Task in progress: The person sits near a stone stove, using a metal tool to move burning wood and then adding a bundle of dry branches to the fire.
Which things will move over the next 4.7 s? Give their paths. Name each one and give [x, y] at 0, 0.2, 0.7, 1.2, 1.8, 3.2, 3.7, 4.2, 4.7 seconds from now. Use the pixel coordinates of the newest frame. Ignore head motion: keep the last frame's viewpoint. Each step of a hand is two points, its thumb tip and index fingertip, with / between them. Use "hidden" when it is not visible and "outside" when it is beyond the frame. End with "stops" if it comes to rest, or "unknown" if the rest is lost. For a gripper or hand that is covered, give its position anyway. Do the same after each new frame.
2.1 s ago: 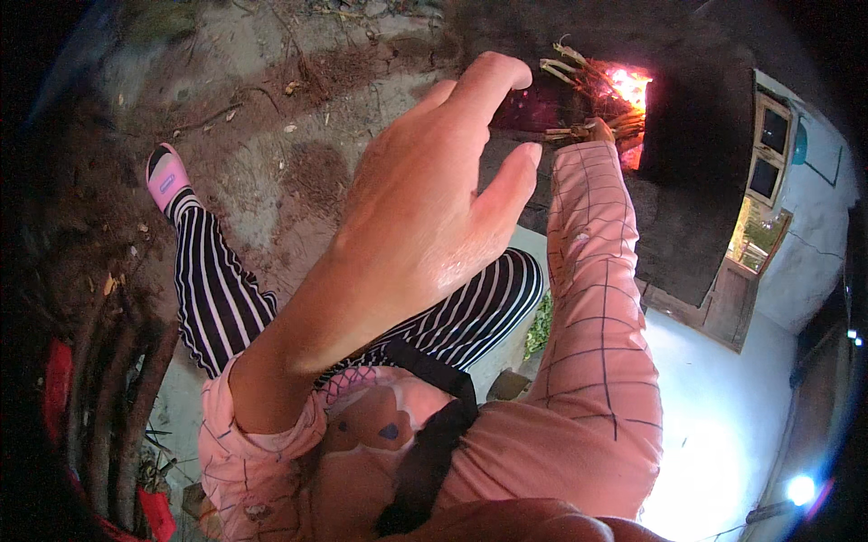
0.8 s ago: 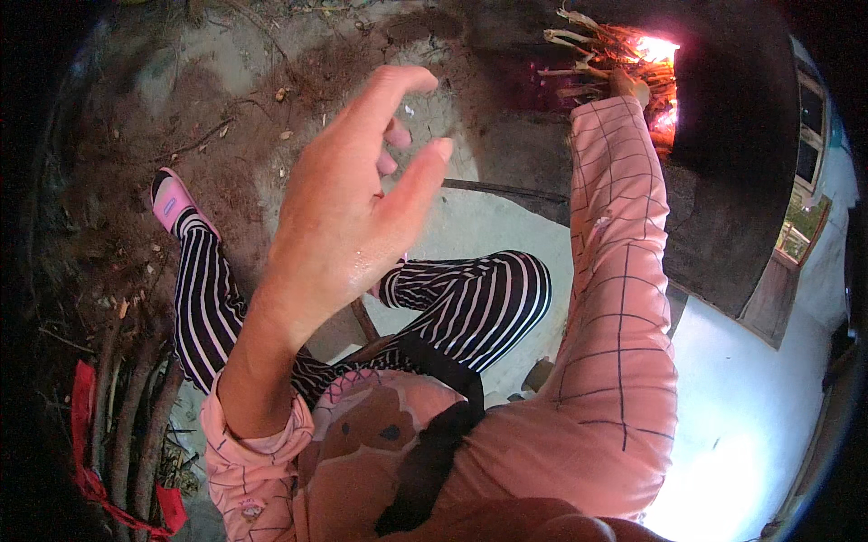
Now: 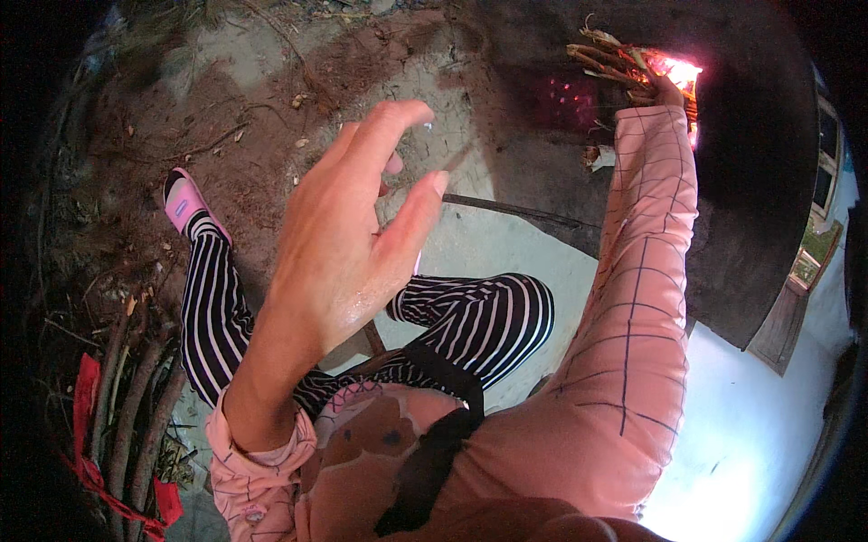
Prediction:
thick wooden log: [601, 157] [601, 157] [601, 157] [605, 180] [606, 168] [602, 180] [595, 188] [592, 184] [586, 179]
left hand: [432, 182]/[428, 119] [439, 185]/[434, 127] [447, 176]/[436, 131] [444, 175]/[423, 145] [434, 199]/[398, 171] [442, 186]/[398, 177] [450, 187]/[403, 182] [447, 194]/[401, 181] [455, 193]/[412, 181]
right hand: [653, 60]/[652, 76] [655, 64]/[651, 78] [686, 95]/[666, 98] [625, 141]/[610, 159] [620, 133]/[615, 156] [636, 147]/[620, 157] [641, 154]/[623, 150] [624, 148]/[617, 154] [612, 146]/[606, 162]

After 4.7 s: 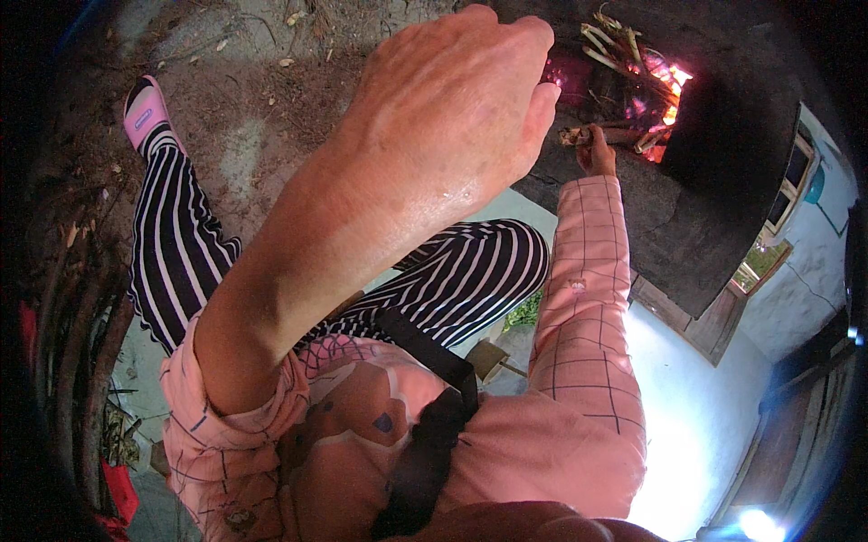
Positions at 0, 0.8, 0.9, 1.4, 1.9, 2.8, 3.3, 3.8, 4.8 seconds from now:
thick wooden log: [602, 137] [627, 144] [633, 147] [640, 147] [640, 145] [635, 144] [634, 137] [624, 129] [622, 133]
left hand: [567, 95]/[518, 73] [567, 95]/[523, 68] [564, 98]/[522, 71] [545, 94]/[516, 73] [548, 97]/[523, 76] [548, 99]/[524, 76] [550, 101]/[525, 68] [551, 99]/[527, 66] [527, 91]/[503, 58]
right hand: [595, 123]/[585, 136] [629, 136]/[619, 133] [637, 141]/[627, 139] [651, 150]/[635, 142] [650, 146]/[635, 141] [632, 129]/[625, 135] [634, 129]/[620, 133] [627, 134]/[649, 155] [617, 117]/[598, 132]

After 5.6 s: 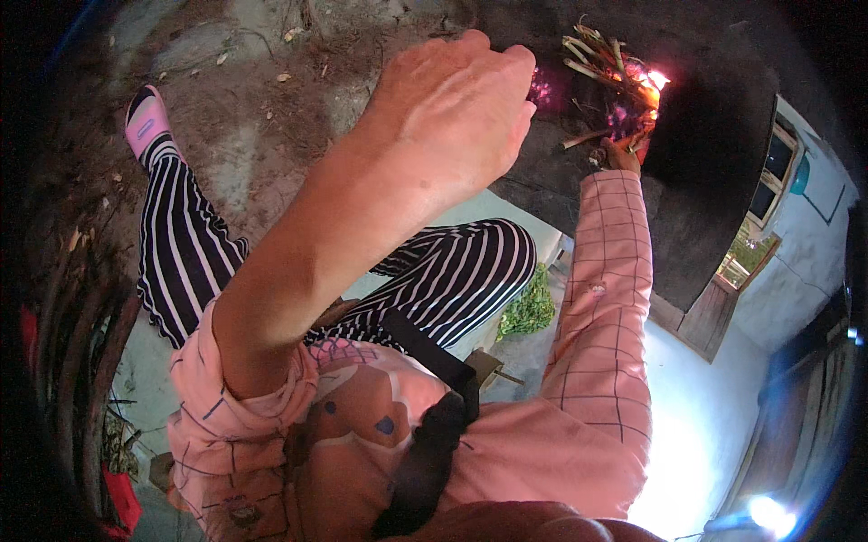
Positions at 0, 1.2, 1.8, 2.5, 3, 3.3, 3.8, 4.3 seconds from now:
thick wooden log: [614, 149] [621, 147] [609, 139] [609, 139] [596, 138] [597, 142] [629, 151] [623, 156]
left hand: [522, 106]/[498, 78] [529, 111]/[504, 83] [525, 111]/[502, 82] [514, 111]/[494, 80] [489, 106]/[470, 77] [490, 112]/[472, 82] [515, 120]/[498, 93] [518, 125]/[502, 96]
right hand: [616, 110]/[608, 121] [610, 139]/[601, 152] [603, 154]/[595, 167] [605, 141]/[580, 145] [597, 122]/[579, 130] [591, 128]/[580, 145] [617, 120]/[615, 127] [614, 145]/[615, 149]

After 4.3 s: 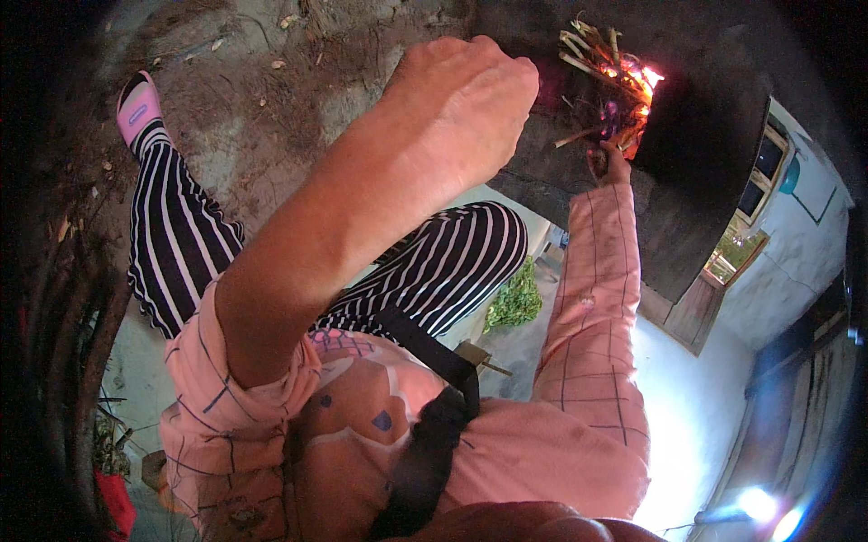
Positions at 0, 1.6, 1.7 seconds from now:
thick wooden log: [613, 148] [608, 129] [608, 126]
right hand: [603, 139]/[604, 143] [624, 141]/[597, 132] [624, 135]/[596, 126]

